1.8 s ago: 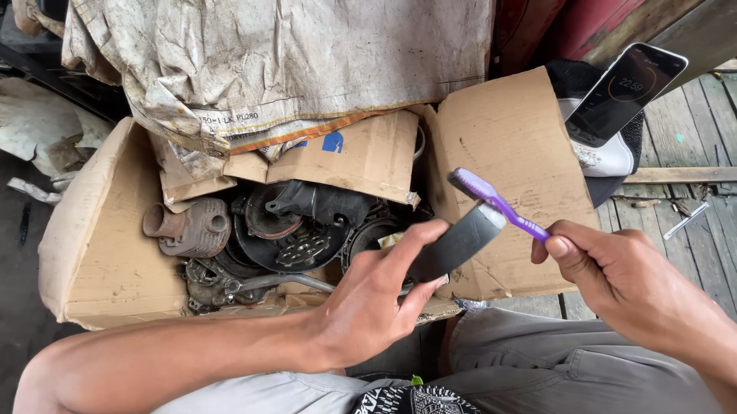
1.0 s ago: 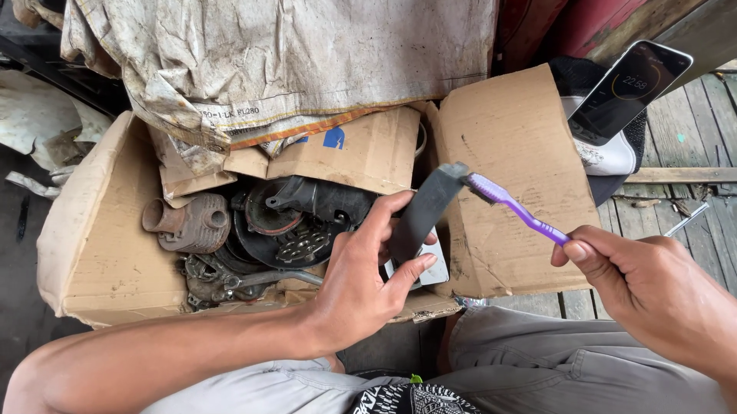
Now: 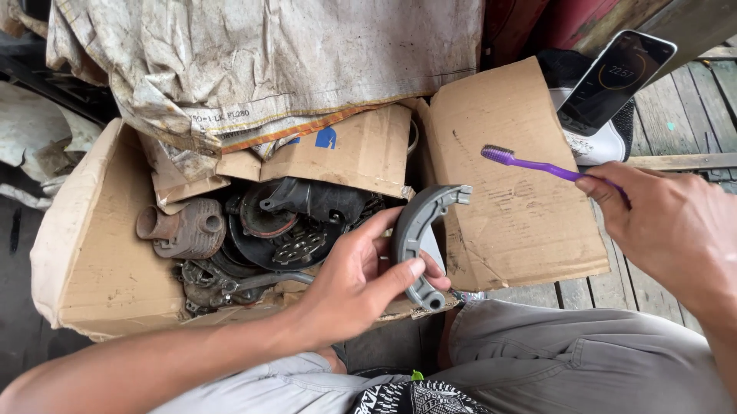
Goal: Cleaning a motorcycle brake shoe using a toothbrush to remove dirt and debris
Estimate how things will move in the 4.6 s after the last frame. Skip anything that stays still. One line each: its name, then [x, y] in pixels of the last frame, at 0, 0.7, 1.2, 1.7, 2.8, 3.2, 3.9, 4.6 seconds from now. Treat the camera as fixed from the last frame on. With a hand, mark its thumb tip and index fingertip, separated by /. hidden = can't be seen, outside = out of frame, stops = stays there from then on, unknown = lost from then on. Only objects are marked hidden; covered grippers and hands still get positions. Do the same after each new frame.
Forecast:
curved gray brake shoe: [409, 236] [378, 179] [392, 188] [386, 180] [417, 241] [415, 258] [408, 258] [399, 232]
purple toothbrush: [550, 169] [495, 255] [487, 260] [460, 248] [491, 232] [491, 239] [498, 231] [510, 196]
left hand: [424, 264]/[434, 224] [400, 224]/[392, 187] [420, 244]/[418, 187] [435, 257]/[423, 187] [433, 276]/[451, 223] [428, 278]/[451, 227] [418, 286]/[442, 227] [415, 263]/[422, 213]
right hand: [585, 180]/[596, 179] [539, 267]/[546, 284] [530, 272]/[523, 275] [501, 269]/[504, 295] [544, 252]/[535, 266] [542, 249]/[537, 254] [542, 243]/[534, 224] [552, 208]/[556, 200]

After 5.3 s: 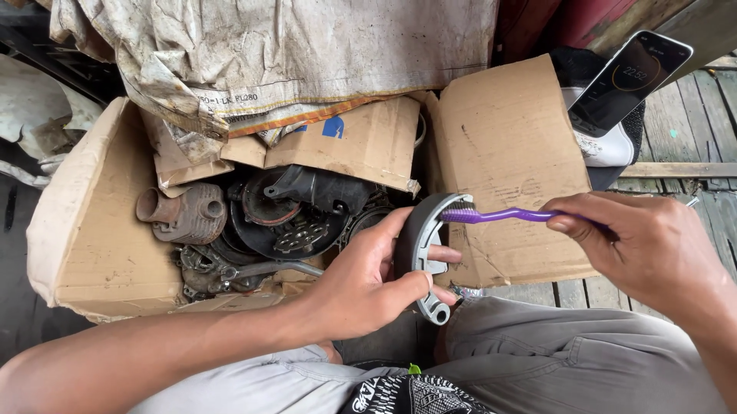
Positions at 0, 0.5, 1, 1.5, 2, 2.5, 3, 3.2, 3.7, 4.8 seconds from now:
curved gray brake shoe: [416, 247] [424, 257] [420, 264] [414, 242] [419, 252] [417, 255] [418, 267] [419, 267] [422, 254] [434, 294]
purple toothbrush: [514, 214] [525, 213] [491, 246] [515, 206] [522, 207] [503, 220] [487, 240] [487, 244] [527, 221] [501, 269]
left hand: [425, 276]/[449, 215] [432, 288]/[458, 224] [431, 286]/[460, 234] [426, 267]/[447, 212] [425, 276]/[450, 239] [423, 282]/[451, 240] [425, 292]/[456, 246] [428, 298]/[462, 242] [438, 290]/[460, 222] [449, 354]/[475, 253]
right hand: [557, 222]/[549, 206] [559, 216]/[546, 198] [529, 249]/[518, 234] [556, 211]/[545, 198] [560, 212]/[547, 195] [546, 219]/[535, 203] [532, 239]/[519, 216] [540, 244]/[524, 218] [567, 229]/[552, 211] [546, 264]/[527, 237]

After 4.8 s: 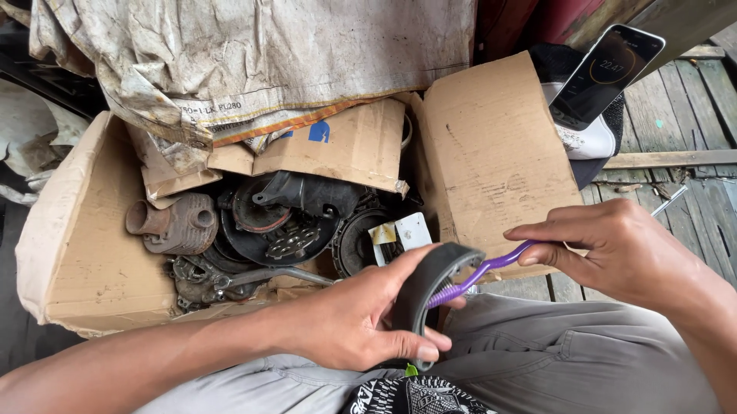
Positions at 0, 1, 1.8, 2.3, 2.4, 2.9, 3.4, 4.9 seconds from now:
curved gray brake shoe: [417, 293] [384, 221] [384, 225] [409, 256] [394, 239] [365, 221] [341, 204] [351, 217]
purple toothbrush: [486, 266] [485, 269] [496, 241] [501, 242] [507, 198] [505, 249] [517, 229] [536, 209]
left hand: [433, 352]/[457, 251] [443, 294]/[416, 207] [435, 269]/[438, 206] [431, 268]/[424, 236] [431, 267]/[412, 234] [429, 272]/[410, 204] [410, 256]/[376, 201] [409, 263]/[369, 178]
right hand: [529, 258]/[509, 233] [524, 271]/[540, 284] [539, 246]/[562, 244] [538, 250]/[555, 269] [556, 217]/[577, 238] [551, 257]/[551, 252] [560, 238]/[560, 251] [574, 222]/[566, 252]

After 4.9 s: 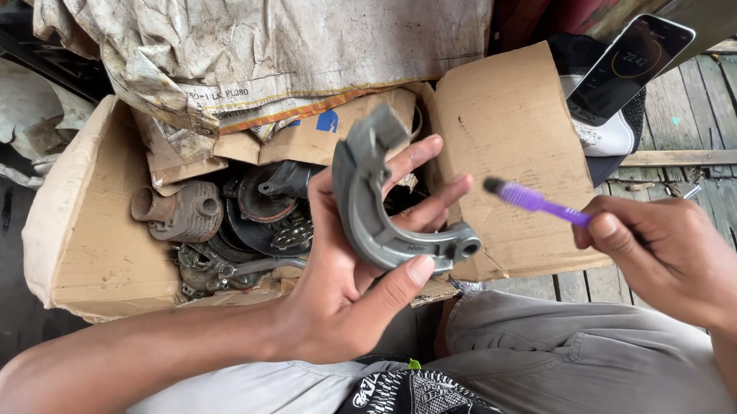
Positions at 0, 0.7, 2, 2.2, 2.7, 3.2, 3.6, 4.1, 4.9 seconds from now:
curved gray brake shoe: [366, 213] [419, 206] [416, 243] [425, 256] [430, 254] [427, 249] [425, 244] [410, 229] [458, 231]
purple toothbrush: [553, 208] [571, 202] [547, 208] [543, 212] [528, 219] [554, 202] [557, 200] [585, 184] [525, 218]
left hand: [425, 263]/[386, 172] [429, 260]/[424, 185] [436, 260]/[445, 208] [447, 281]/[451, 217] [448, 286]/[454, 217] [445, 282]/[455, 211] [443, 276]/[451, 210] [424, 255]/[438, 198] [419, 254]/[437, 199]
right hand: [593, 223]/[582, 253] [616, 215]/[600, 246] [585, 215]/[588, 202] [583, 218]/[582, 201] [570, 222]/[571, 206] [593, 208]/[590, 193] [594, 203]/[595, 189] [627, 196]/[607, 208] [566, 243]/[591, 288]

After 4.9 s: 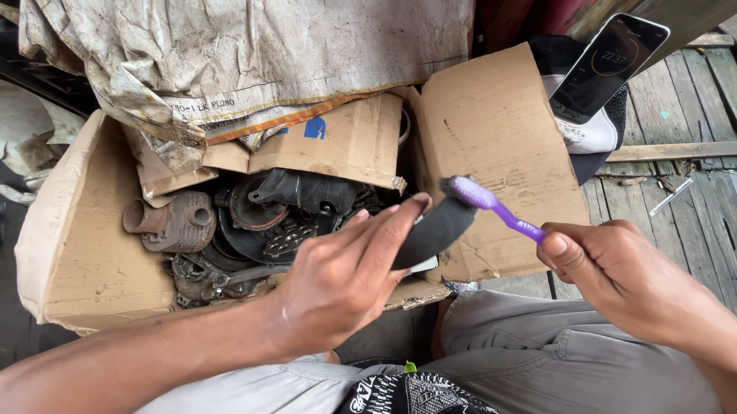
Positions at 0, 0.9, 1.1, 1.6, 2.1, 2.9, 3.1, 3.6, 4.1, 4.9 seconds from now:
curved gray brake shoe: [435, 232] [411, 215] [413, 219] [408, 226] [418, 239] [406, 236] [413, 239] [408, 229] [396, 218] [395, 207]
purple toothbrush: [507, 216] [512, 212] [518, 217] [532, 203] [504, 207] [491, 229] [483, 257] [487, 262] [474, 236] [466, 228]
left hand: [400, 257]/[412, 202] [405, 256]/[391, 192] [412, 268]/[392, 197] [413, 282]/[398, 202] [415, 282]/[406, 216] [383, 212]/[436, 207] [372, 207]/[439, 203] [354, 201]/[435, 189] [322, 190]/[402, 175] [345, 183]/[391, 176]
right hand: [547, 240]/[574, 284] [553, 237]/[582, 284] [552, 237]/[577, 289] [565, 225]/[584, 276] [550, 226]/[590, 258] [536, 240]/[556, 269] [525, 261]/[547, 280] [528, 259]/[540, 269] [531, 240]/[531, 231] [512, 235]/[506, 235]

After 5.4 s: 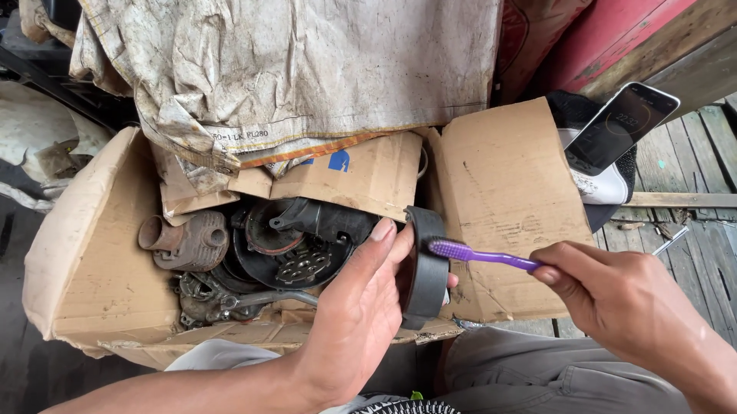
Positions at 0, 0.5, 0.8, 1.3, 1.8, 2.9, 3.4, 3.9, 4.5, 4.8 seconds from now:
curved gray brake shoe: [427, 267] [436, 264] [431, 258] [421, 248] [417, 239] [482, 277] [452, 263] [453, 264] [456, 271] [444, 267]
purple toothbrush: [497, 258] [501, 295] [506, 293] [505, 309] [508, 300] [524, 230] [483, 333] [515, 266] [525, 214] [512, 251]
left hand: [385, 223]/[437, 247] [367, 224]/[469, 213] [365, 224]/[471, 202] [343, 222]/[449, 209] [342, 235]/[356, 270] [430, 324]/[498, 255] [383, 268]/[452, 230] [396, 279]/[455, 227] [398, 273]/[467, 231] [378, 261]/[453, 225]
right hand: [542, 276]/[538, 262] [552, 304]/[543, 297] [555, 302]/[546, 288] [554, 311]/[544, 295] [554, 306]/[547, 285] [568, 251]/[549, 268] [530, 339]/[520, 320] [565, 284]/[545, 292] [567, 238]/[551, 261] [553, 276]/[537, 290]

